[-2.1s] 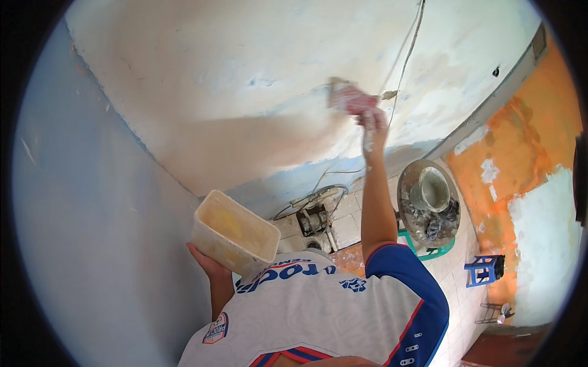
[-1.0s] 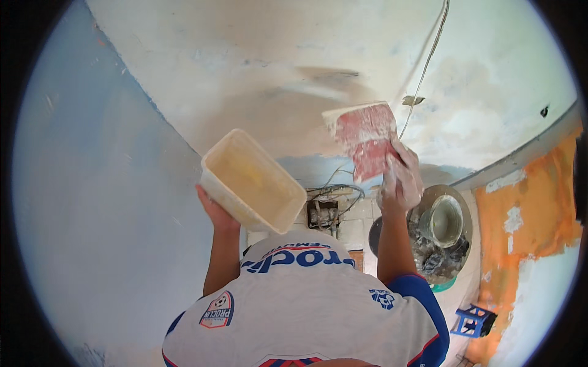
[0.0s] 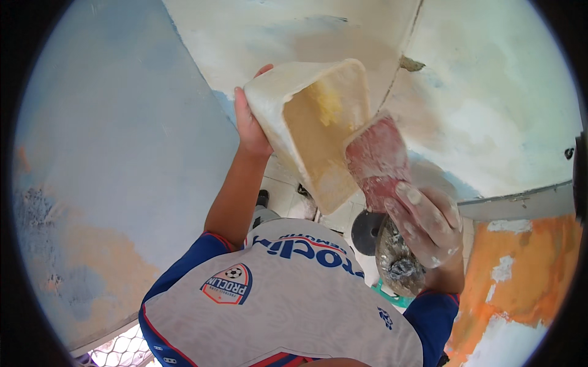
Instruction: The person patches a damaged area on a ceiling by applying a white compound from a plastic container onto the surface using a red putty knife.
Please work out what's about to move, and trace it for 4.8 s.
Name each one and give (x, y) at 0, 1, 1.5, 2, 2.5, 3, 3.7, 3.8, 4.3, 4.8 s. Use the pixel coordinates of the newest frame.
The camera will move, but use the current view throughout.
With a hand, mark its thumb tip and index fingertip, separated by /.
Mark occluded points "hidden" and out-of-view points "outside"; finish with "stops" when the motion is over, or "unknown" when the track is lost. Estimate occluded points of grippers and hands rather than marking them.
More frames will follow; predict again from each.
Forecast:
red putty knife: (379, 163) (350, 174) (356, 186) (367, 183) (356, 188) (350, 146) (365, 59) (359, 54) (351, 54) (360, 61)
rectangular plastic container: (310, 128) (330, 152) (324, 144) (325, 149) (286, 169) (257, 175) (209, 134) (210, 132) (209, 120) (216, 119)
left hand: (234, 88)/(271, 67) (254, 104)/(293, 85) (255, 112)/(298, 97) (274, 128)/(311, 123) (243, 166)/(270, 153) (229, 172)/(249, 156) (190, 124)/(208, 114) (190, 120)/(207, 112) (191, 109)/(209, 104) (197, 105)/(216, 100)
right hand: (398, 207)/(397, 205) (374, 214)/(367, 200) (381, 215)/(378, 206) (386, 205)/(388, 199) (377, 205)/(384, 198) (367, 159)/(372, 150) (370, 73)/(372, 72) (365, 66)/(366, 65) (360, 64)/(360, 64) (369, 69)/(369, 68)

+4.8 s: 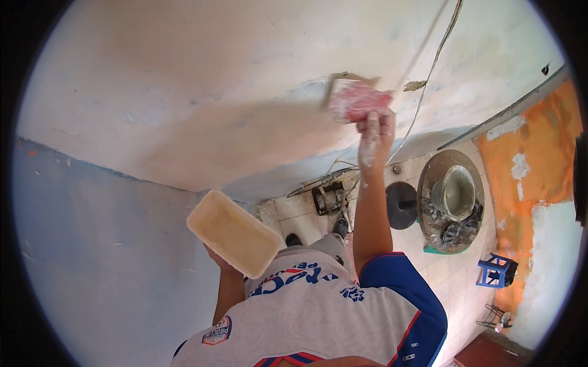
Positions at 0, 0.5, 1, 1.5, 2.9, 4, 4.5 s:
red putty knife: (359, 102) (374, 91) (339, 104) (388, 92) (410, 96) (404, 94) (377, 108)
rectangular plastic container: (234, 234) (240, 231) (243, 233) (240, 232) (237, 227) (251, 215) (257, 213)
left hand: (204, 233)/(218, 214) (206, 235)/(220, 214) (210, 238)/(222, 217) (206, 236)/(218, 215) (200, 232)/(216, 212) (215, 227)/(228, 202) (220, 226)/(232, 202)
right hand: (375, 109)/(374, 107) (384, 104)/(384, 100) (365, 112)/(364, 110) (395, 111)/(393, 107) (408, 116)/(406, 112) (406, 117)/(407, 112) (394, 123)/(392, 119)

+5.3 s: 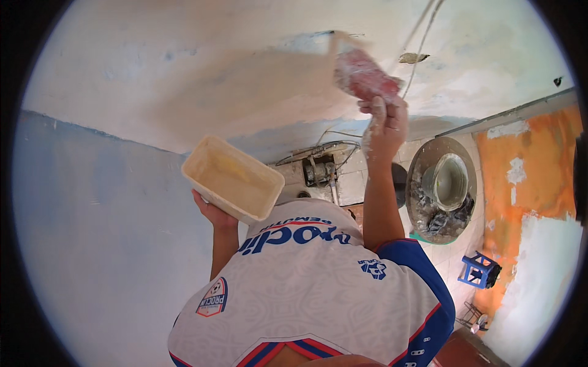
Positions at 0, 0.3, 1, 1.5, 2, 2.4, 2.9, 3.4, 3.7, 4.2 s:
red putty knife: (365, 76) (410, 71) (372, 66) (363, 56) (366, 69) (357, 62) (373, 67) (350, 61) (347, 60) (382, 61)
rectangular plastic container: (227, 179) (223, 179) (217, 188) (217, 190) (217, 191) (217, 193) (215, 191) (214, 192) (216, 193) (220, 194)
right hand: (379, 100)/(379, 92) (410, 97)/(414, 92) (386, 81)/(385, 76) (377, 77)/(378, 72) (377, 84)/(378, 80) (371, 81)/(372, 76) (378, 87)/(378, 83) (365, 78)/(366, 75) (369, 78)/(369, 74) (389, 79)/(389, 74)

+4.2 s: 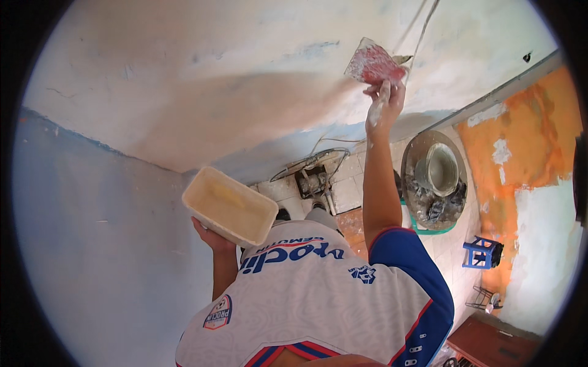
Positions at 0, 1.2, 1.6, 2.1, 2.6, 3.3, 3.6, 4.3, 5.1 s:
red putty knife: (375, 65) (335, 86) (346, 81) (293, 85) (341, 65) (311, 75) (393, 67) (264, 102) (348, 66)
rectangular plastic container: (230, 206) (274, 208) (260, 205) (242, 200) (225, 197) (216, 202) (222, 203) (234, 204) (216, 214)
left hand: (193, 218)/(207, 196) (241, 236)/(245, 209) unknown
right hand: (382, 80)/(381, 76) (348, 100)/(348, 84) (362, 93)/(362, 81) (328, 90)/(323, 86) (357, 80)/(354, 76) (335, 89)/(331, 82) (390, 85)/(387, 79) (291, 112)/(287, 104) (360, 82)/(356, 79)

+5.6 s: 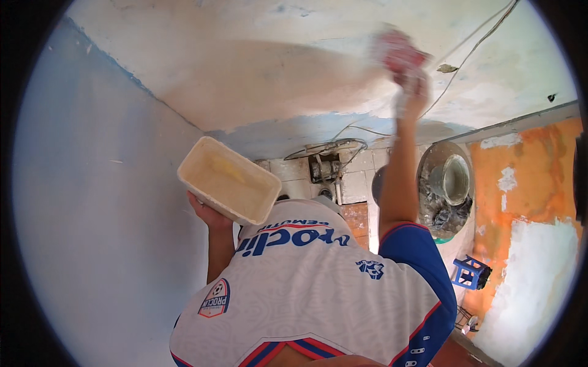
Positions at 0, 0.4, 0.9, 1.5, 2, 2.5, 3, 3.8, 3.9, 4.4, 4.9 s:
red putty knife: (400, 53) (348, 54) (359, 61) (440, 68) (421, 69) (414, 62) (435, 65) (404, 64) (389, 52) (434, 63) (397, 64)
rectangular plastic container: (229, 182) (239, 171) (250, 172) (276, 170) (277, 170) (276, 170) (282, 166) (281, 170) (283, 168) (281, 174) (272, 170)
left hand: (187, 191)/(203, 168) (198, 181)/(215, 157) (211, 186)/(225, 161) (237, 184)/(249, 158) (239, 184)/(251, 158) (237, 186)/(249, 160) (240, 184)/(252, 156) (240, 187)/(252, 159) (241, 189)/(253, 162) (241, 193)/(251, 166) (234, 189)/(245, 163)
right hand: (405, 71)/(402, 67) (375, 73)/(370, 69) (385, 80)/(383, 74) (444, 88)/(442, 82) (438, 84)/(434, 78) (425, 77)/(422, 71) (437, 82)/(432, 77) (420, 80)/(416, 73) (408, 73)/(404, 67) (437, 80)/(433, 75) (415, 80)/(411, 77)

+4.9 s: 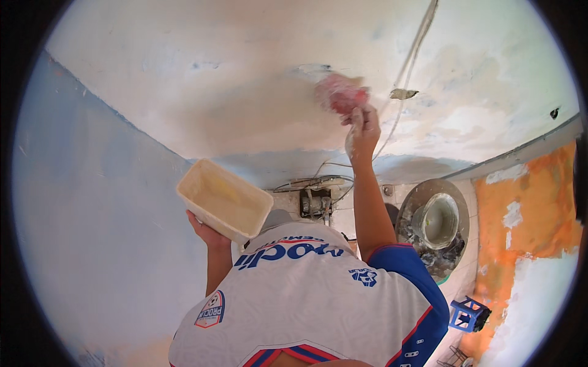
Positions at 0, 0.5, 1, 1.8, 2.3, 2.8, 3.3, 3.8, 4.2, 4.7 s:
red putty knife: (342, 95) (390, 98) (359, 98) (400, 102) (384, 107) (372, 92) (373, 99) (376, 83) (395, 84) (404, 95)
rectangular plastic container: (224, 200) (215, 197) (211, 197) (203, 193) (212, 196) (240, 198) (265, 217) (259, 211) (253, 207) (247, 201)
left hand: (188, 212)/(202, 191) (181, 204)/(196, 186) (175, 199)/(193, 183) (168, 192)/(186, 176) (176, 198)/(194, 182) (200, 204)/(217, 185) (227, 230)/(238, 207) unknown
right hand: (363, 110)/(360, 107) (392, 117)/(389, 113) (374, 117)/(372, 111) (401, 123)/(401, 118) (393, 119)/(389, 115) (388, 111)/(385, 104) (388, 113)/(386, 104) (393, 107)/(390, 100) (401, 105)/(399, 99) (407, 121)/(407, 113)

